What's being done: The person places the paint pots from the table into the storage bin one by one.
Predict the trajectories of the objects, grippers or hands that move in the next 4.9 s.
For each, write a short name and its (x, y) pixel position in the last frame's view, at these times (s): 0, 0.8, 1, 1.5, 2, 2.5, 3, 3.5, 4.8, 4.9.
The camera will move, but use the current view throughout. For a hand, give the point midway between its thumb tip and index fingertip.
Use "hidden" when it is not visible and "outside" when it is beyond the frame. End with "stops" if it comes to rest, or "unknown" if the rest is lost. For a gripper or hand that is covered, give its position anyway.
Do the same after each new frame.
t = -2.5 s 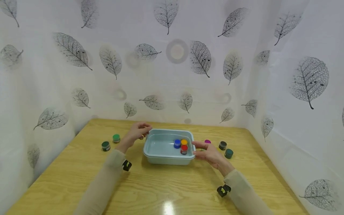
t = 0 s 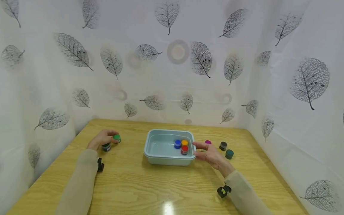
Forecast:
green paint pot: (117, 139) (117, 131) (119, 130) (128, 129) (136, 130) (143, 129) (149, 131) (158, 136) (173, 146) (174, 147)
left hand: (118, 138) (118, 130) (120, 129) (130, 128) (138, 129) (144, 129) (152, 132) (160, 136) (174, 148) (175, 149)

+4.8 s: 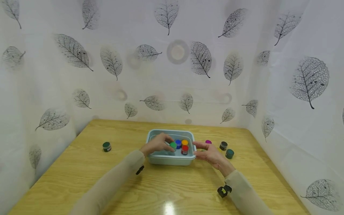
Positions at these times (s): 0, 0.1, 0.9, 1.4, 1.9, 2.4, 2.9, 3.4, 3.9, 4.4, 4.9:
left hand: (175, 148) (176, 149) (177, 151) (178, 151) (177, 151) (176, 151) (176, 146) (171, 138) (159, 130) (150, 133) (135, 137)

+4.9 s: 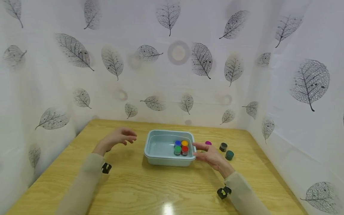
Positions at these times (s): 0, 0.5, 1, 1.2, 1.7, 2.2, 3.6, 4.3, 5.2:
dark green paint pot: (107, 147) (107, 147) (107, 147) (107, 146) (108, 145) (111, 144) (132, 131) (144, 133) (156, 135)
left hand: (135, 137) (116, 137) (108, 145) (107, 146) (109, 144) (113, 143) (134, 131) (146, 133) (158, 135)

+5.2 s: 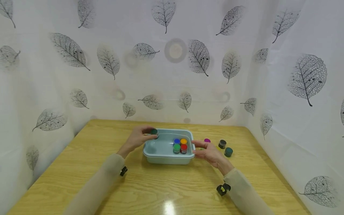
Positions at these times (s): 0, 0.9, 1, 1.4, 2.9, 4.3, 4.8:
dark green paint pot: (154, 134) (161, 135) (162, 135) (166, 139) (168, 143) stops
left hand: (157, 134) (163, 134) (164, 134) (168, 139) (170, 144) (168, 141) (167, 137)

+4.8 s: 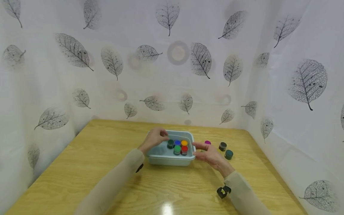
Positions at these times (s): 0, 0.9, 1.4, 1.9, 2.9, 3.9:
left hand: (168, 138) (157, 137) (151, 139) (149, 143) stops
right hand: (193, 149) (195, 149) (204, 146) (212, 146) (205, 145) (199, 154)

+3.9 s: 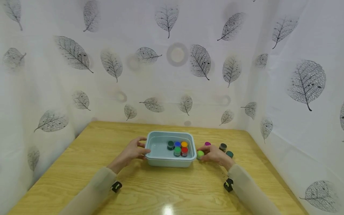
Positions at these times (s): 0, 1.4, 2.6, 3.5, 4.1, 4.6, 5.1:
lime green paint pot: (200, 155) (195, 139) (173, 145) (171, 149) stops
right hand: (199, 155) (192, 138) (171, 145) (169, 149) stops

